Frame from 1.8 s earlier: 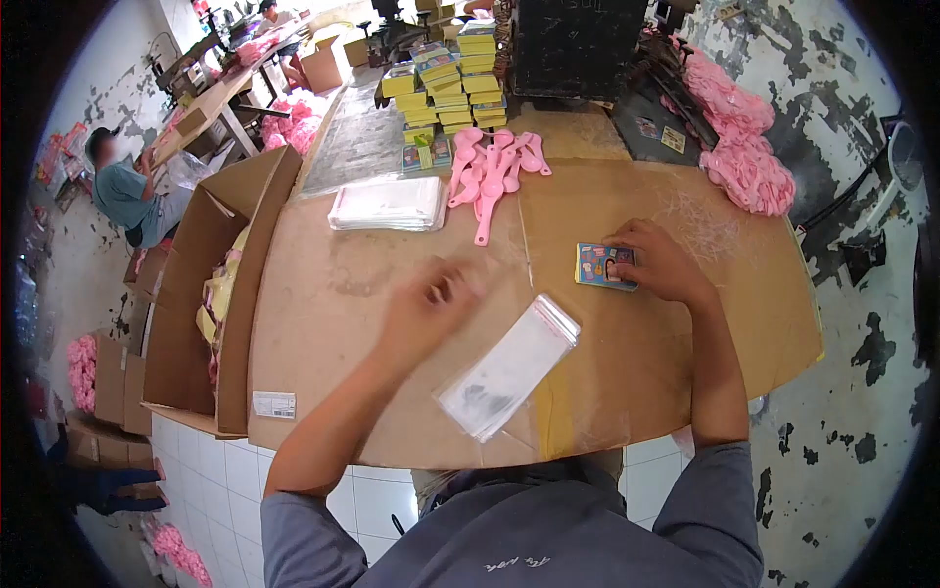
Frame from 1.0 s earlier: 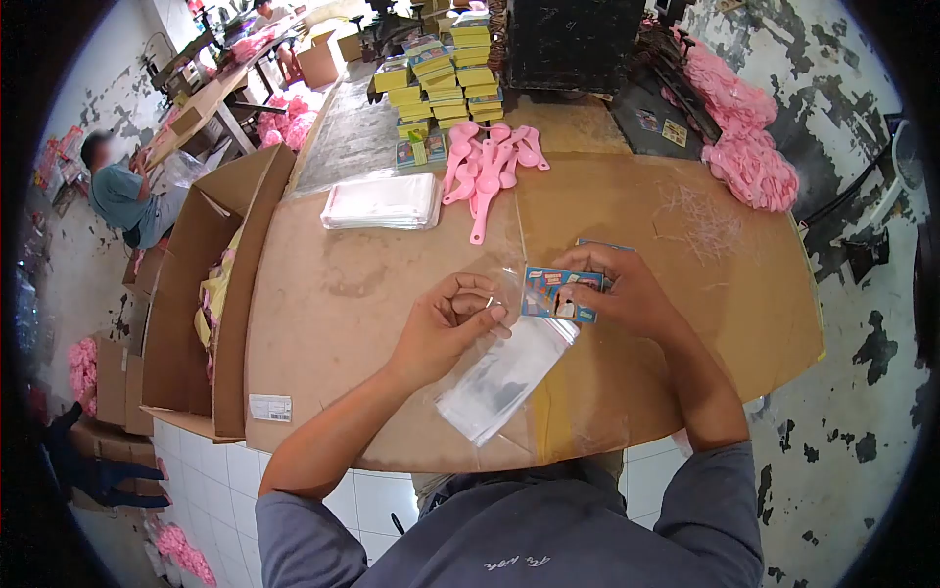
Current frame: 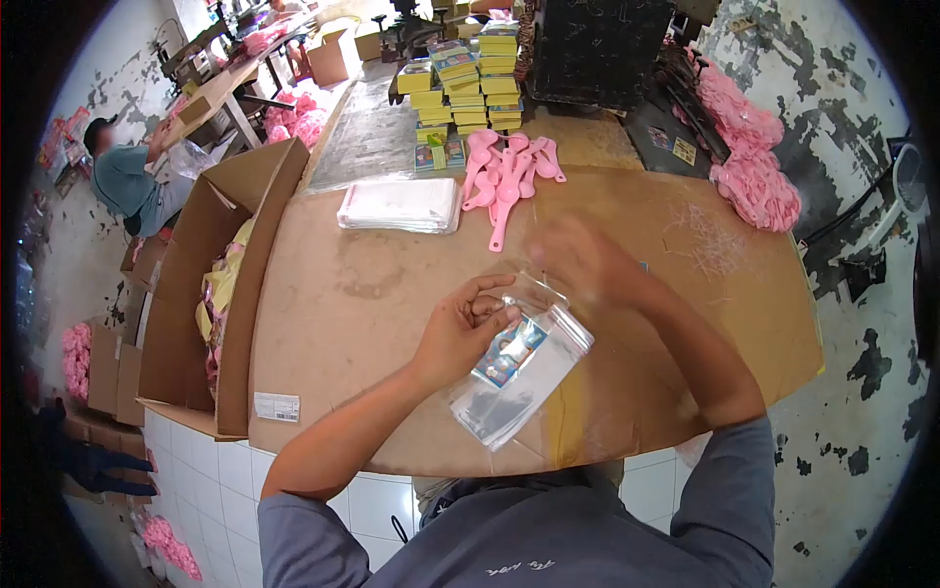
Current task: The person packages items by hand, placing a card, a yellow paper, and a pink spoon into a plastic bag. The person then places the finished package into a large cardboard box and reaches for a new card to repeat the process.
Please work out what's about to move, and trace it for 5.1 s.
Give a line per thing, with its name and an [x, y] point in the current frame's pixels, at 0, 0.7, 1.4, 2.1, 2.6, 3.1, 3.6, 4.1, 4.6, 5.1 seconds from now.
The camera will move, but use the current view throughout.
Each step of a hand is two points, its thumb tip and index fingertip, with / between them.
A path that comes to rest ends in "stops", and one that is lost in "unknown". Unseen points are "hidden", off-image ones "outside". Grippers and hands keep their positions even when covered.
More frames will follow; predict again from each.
blue printed card with yellow back: [510, 351] [505, 358] [505, 360] [511, 345] [514, 363] [508, 369] [560, 349] [523, 358] [514, 365] [524, 372]
clear plastic bag: [513, 341] [507, 354] [508, 355] [512, 340] [517, 357] [512, 355] [557, 339] [523, 349] [514, 351] [523, 362]
pink plastic spoon: hidden [484, 152] [486, 153] [563, 276] [560, 310] [505, 356] [555, 325] [525, 343] hidden hidden
pile of pink plastic spoons: [508, 173] [532, 196] [569, 206] stops
left hand: [513, 313]/[512, 279] [512, 323]/[514, 292] [515, 330]/[522, 296] [514, 318]/[513, 278] [520, 329]/[526, 298] [518, 326]/[528, 305] [528, 355]/[541, 304] [509, 323]/[519, 301] [506, 319]/[512, 290] [514, 341]/[512, 295]
right hand: [539, 267]/[526, 247] [514, 192]/[512, 170] [486, 176]/[482, 172] [589, 266]/[581, 266] [578, 299]/[563, 294] [553, 322]/[532, 298] [586, 312]/[572, 298] [549, 301]/[541, 271] [545, 302]/[545, 282] [533, 309]/[534, 284]

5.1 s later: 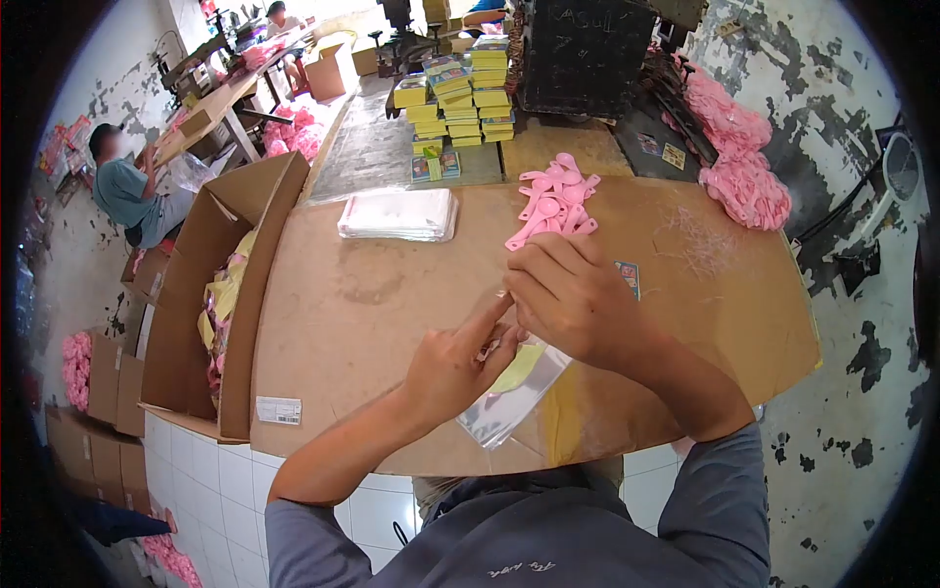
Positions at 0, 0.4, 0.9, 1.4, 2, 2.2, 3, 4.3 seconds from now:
blue printed card with yellow back: [517, 366] [509, 345] [510, 339] [513, 334] [518, 326] [518, 336] [526, 336] [256, 257]
clear plastic bag: [515, 357] [509, 336] [510, 331] [513, 328] [518, 320] [518, 331] [526, 337] [253, 252]
pink plastic spoon: hidden hidden hidden hidden hidden hidden [528, 356] [252, 249]
left hand: [507, 339]/[504, 295] [492, 308]/[490, 268] [487, 289]/[497, 274] [499, 305]/[511, 295] [497, 303]/[507, 293] [497, 306]/[507, 294] [489, 305]/[508, 295] [289, 251]/[317, 208]
right hand: [523, 305]/[523, 281] [703, 229]/[696, 242] [710, 226]/[699, 206] [713, 198]/[703, 194] [567, 308]/[554, 272] [535, 311]/[526, 293] [555, 302]/[540, 296] [628, 271]/[625, 248]

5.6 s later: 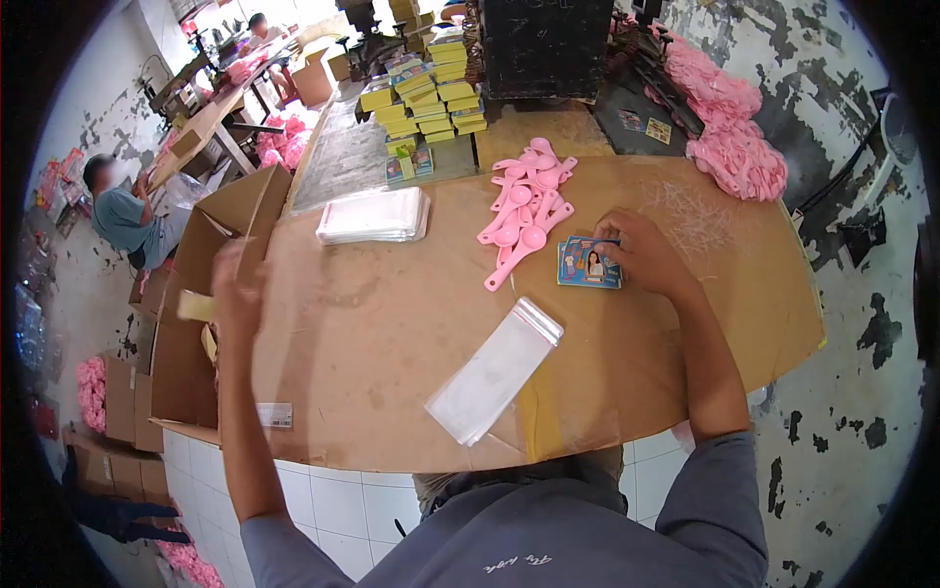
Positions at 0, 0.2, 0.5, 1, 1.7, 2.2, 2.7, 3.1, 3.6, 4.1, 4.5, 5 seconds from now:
blue printed card with yellow back: [590, 260] [586, 261] [559, 275] [526, 333] [501, 292] [509, 274] [499, 313] [464, 340] [448, 318] [441, 326] [462, 327] [454, 338]
clear plastic bag: [495, 370] [495, 370] [494, 367] [481, 349] [490, 354] [491, 352] [496, 353] [491, 343] [481, 316] [484, 324] [492, 334] [491, 339]
pink plastic spoon: hidden hidden hidden hidden hidden hidden hidden [512, 254] [502, 264] [525, 247] [513, 266] [481, 344]
left hand: [258, 266]/[249, 239] [472, 336]/[461, 315] [499, 332]/[484, 320] [473, 305]/[474, 302] [498, 328]/[494, 288] [497, 323]/[491, 281] [499, 330]/[497, 285] [488, 310]/[480, 275] [473, 297]/[472, 273] [481, 307]/[483, 275] [492, 317]/[498, 293] [484, 309]/[496, 292]
right hand: [604, 249]/[601, 237] [605, 244]/[599, 232] [581, 276]/[574, 276] [550, 344]/[534, 336] [541, 294]/[529, 281] [548, 273]/[542, 259] [529, 312]/[521, 294] [515, 326]/[508, 307] [525, 271]/[508, 253] [531, 246]/[528, 213] [523, 262]/[519, 209] [528, 267]/[505, 244]

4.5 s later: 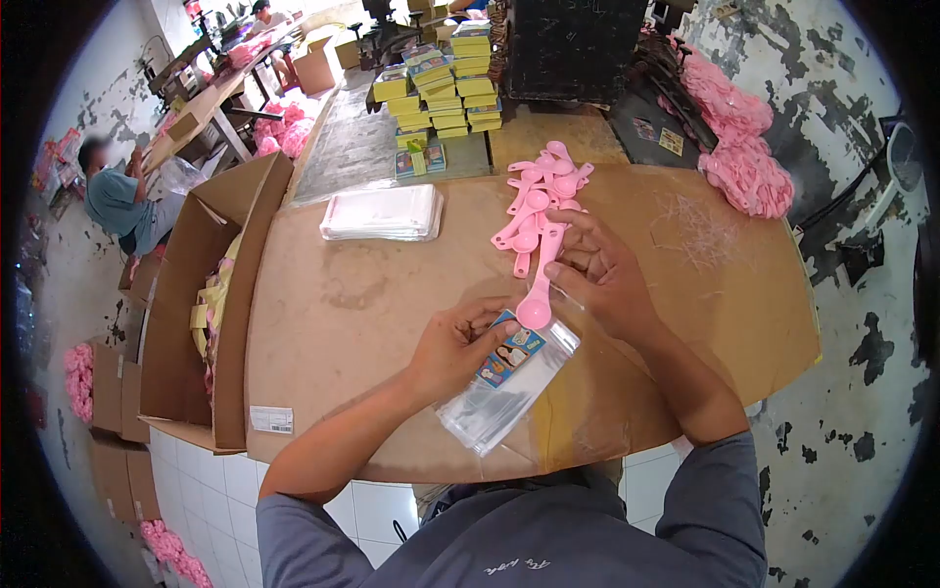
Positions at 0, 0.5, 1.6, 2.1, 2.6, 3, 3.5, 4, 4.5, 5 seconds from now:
blue printed card with yellow back: [507, 348] [505, 362] [504, 386] [502, 390] [502, 383] [501, 390] [498, 366] [513, 356] [527, 337] [525, 341]
clear plastic bag: [510, 344] [509, 349] [505, 373] [506, 378] [506, 374] [504, 379] [500, 356] [514, 350] [527, 334] [525, 339]
pink plastic spoon: [542, 278] [503, 356] hidden hidden hidden hidden hidden [517, 340] [529, 322] [526, 338]
left hand: [514, 327]/[520, 303] [508, 320]/[518, 301] [517, 340]/[516, 296] [520, 357]/[515, 296] [521, 344]/[517, 294] [520, 350]/[515, 294] [507, 327]/[509, 298] [507, 318]/[517, 306] [493, 320]/[502, 301] [488, 316]/[502, 305]
right hand: [552, 273]/[550, 218] [556, 279]/[533, 254] [551, 302]/[540, 282] [555, 263]/[558, 250] [573, 299]/[573, 286] [535, 310]/[534, 295] [713, 220]/[708, 205] [545, 329]/[532, 300] [550, 304]/[544, 298] [556, 306]/[544, 300]

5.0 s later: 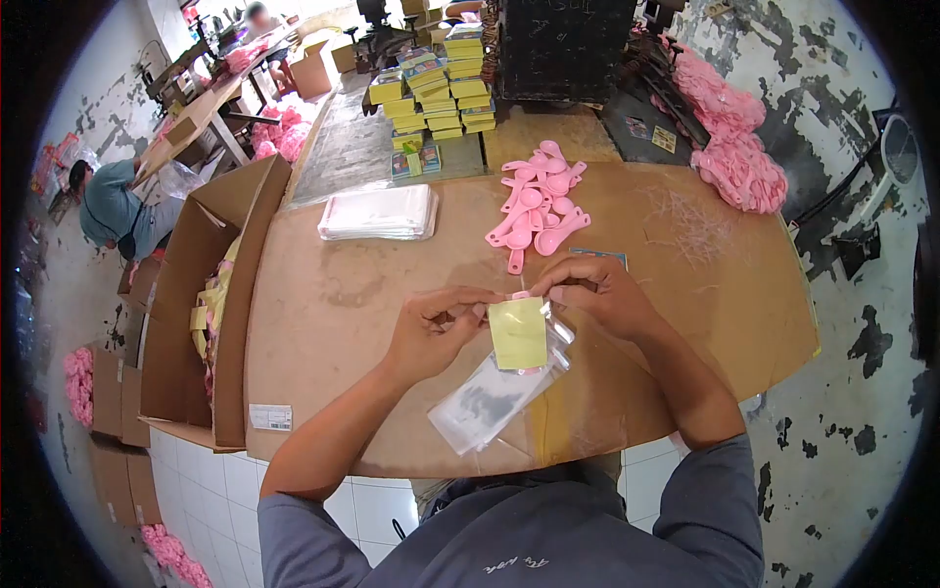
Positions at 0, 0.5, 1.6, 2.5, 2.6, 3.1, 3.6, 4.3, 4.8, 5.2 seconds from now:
blue printed card with yellow back: [601, 265] [601, 265] [600, 268] [552, 285] [552, 291] [552, 293] [521, 331] [488, 335] [477, 330] [483, 345]
clear plastic bag: [496, 391] [496, 391] [502, 377] [495, 355] [496, 355] [503, 358] [504, 352] [489, 330] [479, 326] [490, 339]
pink plastic spoon: hidden hidden [561, 232] [561, 232] [561, 232] [561, 232] [561, 232] [556, 236] [538, 268] [532, 309]
left hand: [482, 310]/[496, 299] [485, 302]/[489, 282] [515, 349]/[508, 327] [491, 312]/[489, 284] [499, 316]/[493, 280] [503, 325]/[492, 275] [510, 337]/[502, 281] [494, 315]/[496, 288] [487, 308]/[491, 285] [496, 323]/[502, 304]
right hand: [549, 299]/[536, 293] [536, 325]/[522, 290] [610, 271]/[609, 251] [569, 283]/[557, 261] [566, 285]/[554, 263] [566, 287]/[554, 266] [536, 308]/[528, 288] [565, 252]/[556, 239] [566, 261]/[551, 250] [552, 300]/[532, 283]

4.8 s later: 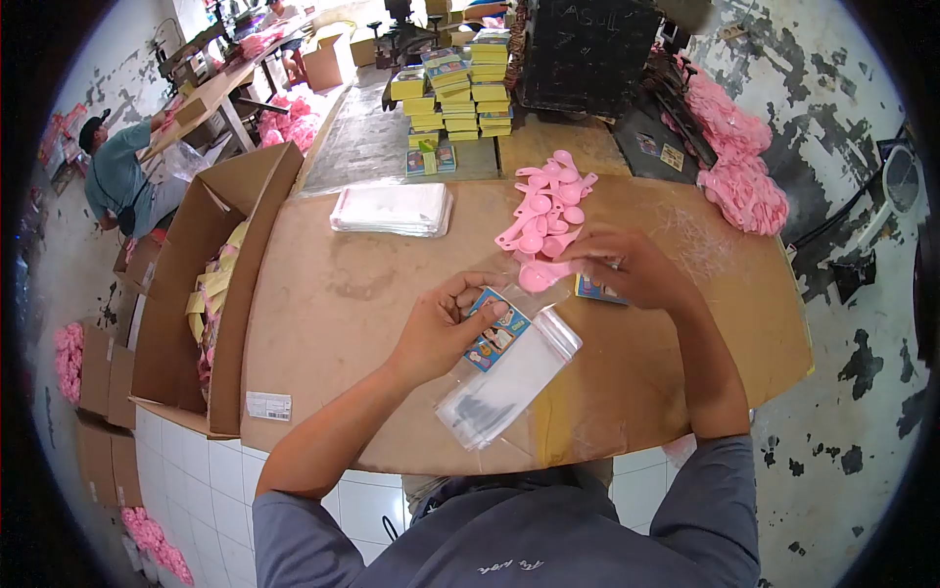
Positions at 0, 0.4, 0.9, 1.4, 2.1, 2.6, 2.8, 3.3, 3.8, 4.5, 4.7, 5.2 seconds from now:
blue printed card with yellow back: [493, 328] [496, 344] [509, 370] [540, 337] [514, 377] [516, 334] [512, 334] [510, 329] [514, 326] [531, 325] [531, 328] [527, 333]
clear plastic bag: [496, 323] [503, 339] [513, 357] [537, 328] [516, 367] [513, 325] [511, 325] [509, 322] [513, 318] [530, 315] [530, 323] [527, 329]
pink plastic spoon: [555, 272] [549, 310] [511, 357] [541, 320] hidden hidden hidden hidden hidden hidden hidden [526, 356]
left hand: [502, 308]/[507, 286] [509, 323]/[515, 305] [513, 334]/[532, 322] [519, 345]/[530, 303] [514, 345]/[514, 303] [499, 303]/[506, 276] [494, 297]/[496, 270] [491, 293]/[497, 274] [495, 293]/[505, 292] [504, 300]/[510, 295] stops
right hand: [581, 267]/[566, 256] [567, 303]/[548, 286] [549, 326]/[529, 301] [563, 307]/[553, 292] [536, 302]/[537, 281] [712, 233]/[707, 215] [715, 230]/[708, 202] [702, 217]/[691, 194] [704, 205]/[704, 194] [545, 307]/[533, 288] [545, 301]/[538, 291] [551, 299]/[541, 290]

